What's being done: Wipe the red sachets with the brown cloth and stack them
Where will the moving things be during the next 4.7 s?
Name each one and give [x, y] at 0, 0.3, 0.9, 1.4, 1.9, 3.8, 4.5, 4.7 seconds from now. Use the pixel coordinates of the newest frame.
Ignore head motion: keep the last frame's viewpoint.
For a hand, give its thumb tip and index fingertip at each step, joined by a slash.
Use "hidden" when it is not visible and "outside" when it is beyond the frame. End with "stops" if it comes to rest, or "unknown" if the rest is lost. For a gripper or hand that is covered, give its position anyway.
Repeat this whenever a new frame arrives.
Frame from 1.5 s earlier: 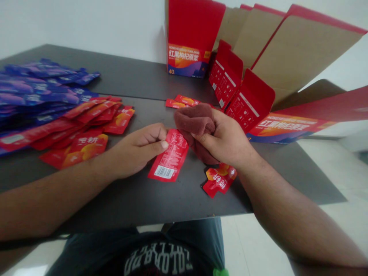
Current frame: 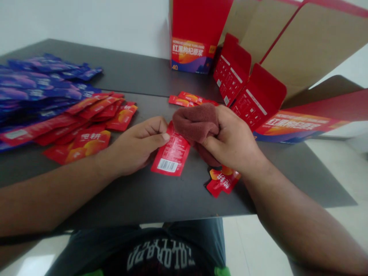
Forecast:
brown cloth: [195, 126] [188, 136] [188, 135] [182, 146] [180, 148] [224, 106] [231, 100] [228, 103]
red sachet: [180, 101] [180, 101] [180, 101] [180, 101] [180, 101] [180, 101] [202, 100] [201, 106]
right hand: [198, 137]/[197, 130] [194, 144]/[196, 139] [195, 142]/[194, 137] [191, 151]/[188, 148] [190, 152]/[190, 150] [219, 101]/[219, 97] [229, 93]/[229, 89] [226, 95]/[227, 89]

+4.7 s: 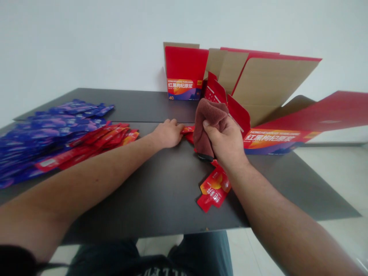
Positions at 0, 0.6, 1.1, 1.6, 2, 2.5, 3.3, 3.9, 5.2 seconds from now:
brown cloth: [207, 126] [205, 127] [204, 129] [196, 142] [179, 146] [182, 139] [168, 163] [170, 156] [169, 167]
red sachet: [187, 130] [178, 147] [175, 154] [167, 149] [162, 154] [165, 157] [167, 146] [165, 163] [168, 147]
left hand: [183, 133]/[182, 129] [176, 159]/[173, 139] [171, 148]/[169, 150] [160, 146]/[160, 152] [161, 146]/[160, 152] [163, 150]/[162, 156] [168, 156]/[164, 159] [167, 157]/[165, 160] [167, 155]/[162, 159]
right hand: [203, 121]/[205, 116] [201, 124]/[203, 120] [199, 127]/[201, 122] [188, 142]/[188, 136] [171, 147]/[173, 143] [182, 139]/[181, 136] [178, 160]/[175, 160] [180, 157]/[178, 156] [183, 162]/[178, 159]

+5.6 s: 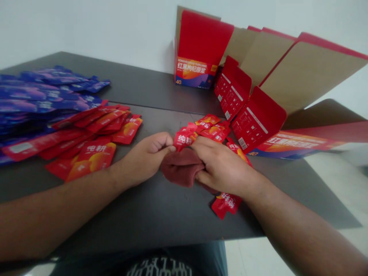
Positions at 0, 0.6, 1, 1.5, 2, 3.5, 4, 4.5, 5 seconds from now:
brown cloth: [182, 166] [197, 140] [202, 136] [190, 147] [173, 176] [172, 182] [206, 148] [204, 148] [202, 151]
red sachet: [184, 142] [180, 160] [181, 160] [181, 151] [180, 143] [178, 145] [163, 138] [171, 148] [177, 156]
right hand: [198, 164]/[193, 162] [201, 150]/[199, 144] [202, 143]/[202, 138] [198, 153]/[195, 147] [185, 170]/[181, 167] [187, 175]/[181, 172] [198, 151]/[194, 137] [197, 151]/[192, 145] [195, 150]/[189, 140]

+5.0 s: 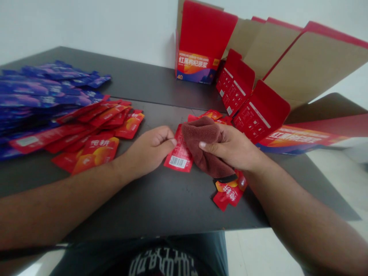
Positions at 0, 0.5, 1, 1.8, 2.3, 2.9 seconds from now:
brown cloth: [204, 145] [193, 143] [199, 135] [190, 148] [195, 138] [181, 167]
red sachet: [179, 150] [181, 155] [182, 151] [181, 144] [181, 146] [182, 137]
right hand: [197, 144]/[191, 135] [201, 148]/[199, 143] [202, 146]/[200, 140] [198, 153]/[195, 148] [199, 150]/[197, 143] [194, 166]/[188, 160]

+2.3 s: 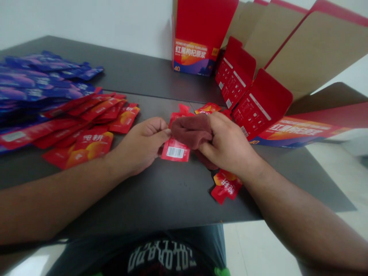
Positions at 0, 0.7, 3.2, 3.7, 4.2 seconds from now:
brown cloth: [192, 132] [178, 161] hidden [206, 121] [184, 143]
red sachet: [178, 140] [179, 131] [179, 148] [181, 147] [177, 148]
left hand: [177, 133]/[167, 137] [174, 133]/[166, 138] [177, 140]/[174, 146] [176, 142]/[170, 148] [178, 139]/[170, 145]
right hand: [197, 144]/[194, 137] [192, 160]/[185, 155] unknown

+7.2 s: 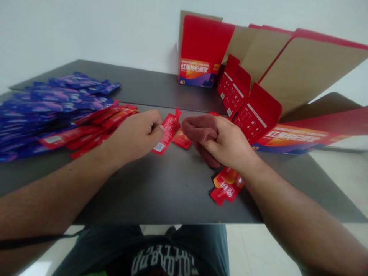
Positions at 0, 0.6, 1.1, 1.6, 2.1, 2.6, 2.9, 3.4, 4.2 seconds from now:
brown cloth: [201, 133] [218, 112] [215, 114] [203, 127] [199, 134] [179, 169] [197, 134] [189, 142] [191, 142]
red sachet: [166, 133] [158, 129] [153, 125] stops
red sachet: [182, 139] [182, 139] [185, 136] [175, 144] [179, 151] [182, 142] [184, 156] [182, 155] [179, 151]
left hand: [162, 127]/[159, 133] [186, 130]/[179, 125] [191, 135]/[183, 133] [175, 135]/[173, 138] [176, 139]/[174, 145] [181, 142]/[175, 144] [184, 145]/[177, 146] unknown
right hand: [203, 138]/[195, 127] [217, 116]/[217, 104] [214, 118]/[215, 103] [203, 132]/[202, 121] [202, 141]/[197, 132] [192, 163]/[184, 159] [202, 144]/[200, 138] [199, 148]/[196, 143] [199, 148]/[196, 145]

